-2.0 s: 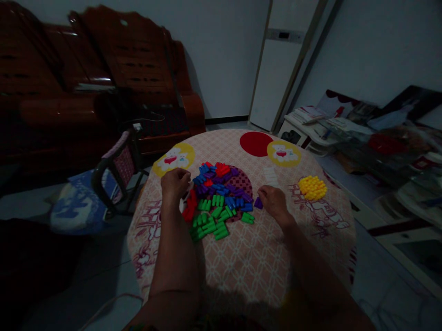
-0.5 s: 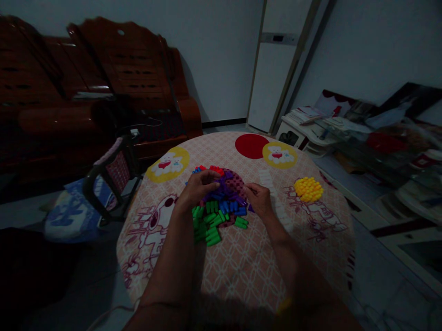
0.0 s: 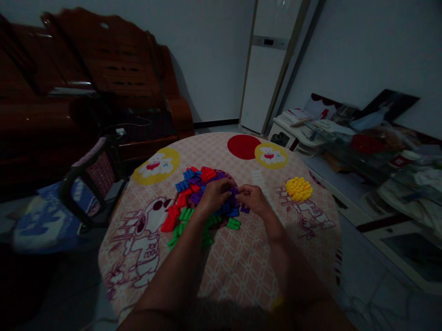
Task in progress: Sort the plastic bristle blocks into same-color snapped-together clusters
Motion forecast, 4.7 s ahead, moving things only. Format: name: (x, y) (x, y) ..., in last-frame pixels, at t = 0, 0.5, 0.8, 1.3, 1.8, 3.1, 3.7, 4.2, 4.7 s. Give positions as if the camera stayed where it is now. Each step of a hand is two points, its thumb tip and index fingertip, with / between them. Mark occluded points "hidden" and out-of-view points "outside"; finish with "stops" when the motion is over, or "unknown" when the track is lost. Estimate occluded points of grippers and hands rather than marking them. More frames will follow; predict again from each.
purple bristle block: (235, 190) (267, 176) (266, 180) (266, 179) (266, 179) (266, 179) hidden hidden hidden
purple bristle block: hidden hidden hidden hidden (199, 182) (242, 183) (266, 179) stops
purple bristle block: hidden hidden hidden hidden hidden hidden hidden (221, 194) (233, 188)
left hand: (230, 194)/(236, 186) (223, 189)/(227, 184) (223, 189)/(226, 185) (209, 187)/(212, 184) (199, 179)/(205, 177) (235, 189)/(237, 183) (208, 180)/(208, 175) (220, 190)/(223, 186) (230, 192)/(235, 181)
right hand: (235, 197)/(236, 194) (268, 181)/(269, 180) (268, 186)/(268, 185) (271, 186)/(269, 184) (258, 181)/(255, 182) (248, 184)/(249, 182) (267, 184)/(265, 184) (254, 185)/(252, 188) (235, 192)/(233, 189)

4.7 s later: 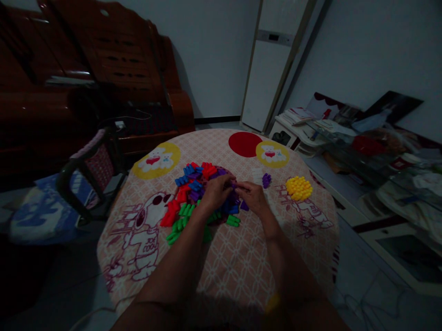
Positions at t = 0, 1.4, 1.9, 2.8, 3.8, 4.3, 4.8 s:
purple bristle block: (233, 185) (269, 184) (269, 184) hidden hidden hidden hidden
purple bristle block: hidden (227, 192) (233, 185) (263, 178) hidden hidden hidden
left hand: (231, 189)/(236, 179) (225, 193)/(231, 188) (231, 186)/(230, 181) (227, 183)/(227, 184) (200, 179)/(198, 178) (216, 179)/(213, 170) (253, 181)/(253, 177)
right hand: (236, 190)/(233, 186) (274, 184)/(271, 180) (240, 188)/(239, 185) (264, 174)/(263, 173) (242, 180)/(240, 184) (276, 170)/(272, 171) (279, 173)/(274, 173)

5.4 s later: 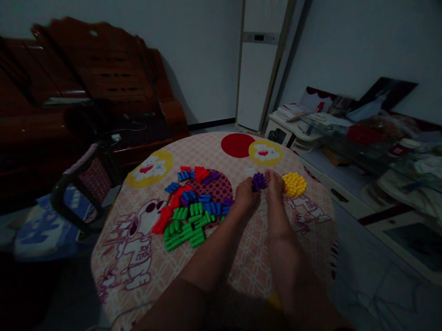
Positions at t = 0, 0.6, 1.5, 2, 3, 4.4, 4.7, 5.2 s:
purple bristle block: hidden (214, 175) (214, 175) (214, 175) (214, 175) (214, 175) (217, 173) (237, 183)
left hand: (256, 194)/(255, 184) (249, 196)/(248, 180) (194, 199)/(196, 194) (231, 181)/(234, 178) (233, 175)/(234, 171) (249, 190)/(250, 179) (221, 174)/(222, 169) (239, 189)/(240, 182)

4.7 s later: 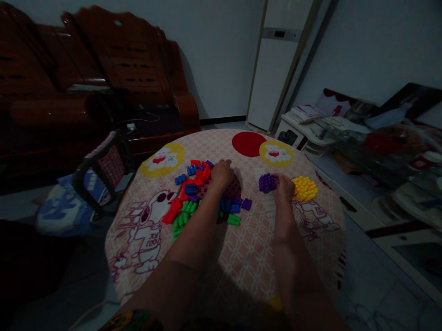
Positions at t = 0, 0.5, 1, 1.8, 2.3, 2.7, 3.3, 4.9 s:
purple bristle block: (227, 170) (246, 182) hidden hidden hidden hidden hidden hidden
purple bristle block: (209, 165) (209, 165) (209, 165) (209, 165) (209, 165) (220, 168) (235, 173) (259, 182)
left hand: (231, 171)/(231, 166) (247, 187)/(249, 181) (259, 199)/(259, 200) (277, 193)/(283, 194) (256, 181)/(261, 177) (213, 168)/(213, 163) (233, 179)/(236, 172) (235, 204)/(237, 200)

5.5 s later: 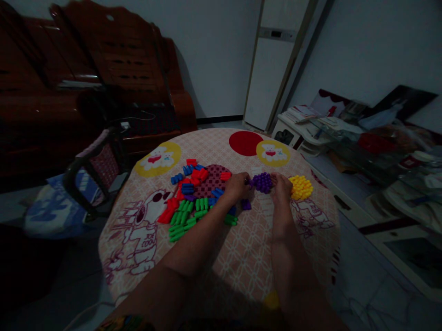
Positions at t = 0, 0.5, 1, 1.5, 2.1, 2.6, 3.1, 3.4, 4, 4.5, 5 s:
purple bristle block: (246, 205) (246, 205) (246, 205) (251, 199) (258, 184) hidden hidden hidden hidden hidden hidden
purple bristle block: (190, 198) (190, 198) (190, 198) (190, 198) (190, 198) (197, 191) (203, 185) (257, 188) (266, 187) hidden hidden
left hand: (248, 186)/(249, 182) (250, 185)/(253, 179) (241, 184)/(244, 181) (251, 199)/(252, 197) (253, 188)/(257, 185) (195, 195)/(193, 196) (203, 190)/(207, 186) (253, 192)/(258, 191) (262, 190)/(265, 186) (191, 175)/(191, 170) (190, 160)/(189, 155)

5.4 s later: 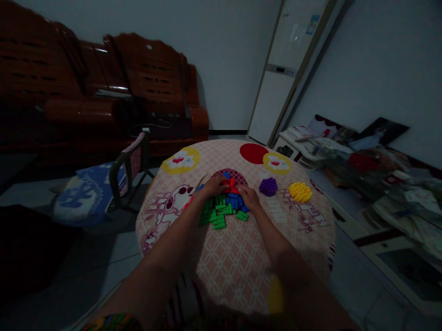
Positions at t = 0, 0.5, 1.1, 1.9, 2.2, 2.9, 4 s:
blue bristle block: hidden hidden (239, 206) (313, 210) (309, 208) (312, 214) (312, 214)
blue bristle block: hidden hidden hidden hidden hidden (257, 210) (310, 209)
bunch of red and blue bristle blocks: (229, 186) (239, 199) stops
left hand: (227, 186)/(230, 182) (230, 194)/(235, 191) (226, 197)/(234, 195) (209, 189)/(214, 184) (198, 190)/(197, 184) (251, 210)/(255, 197) (239, 201)/(241, 198)
right hand: (238, 188)/(233, 189) (252, 211)/(247, 211) (237, 206)/(238, 207) (310, 212)/(312, 212) (309, 211)/(312, 212) (278, 210)/(273, 206) (310, 214)/(309, 215)

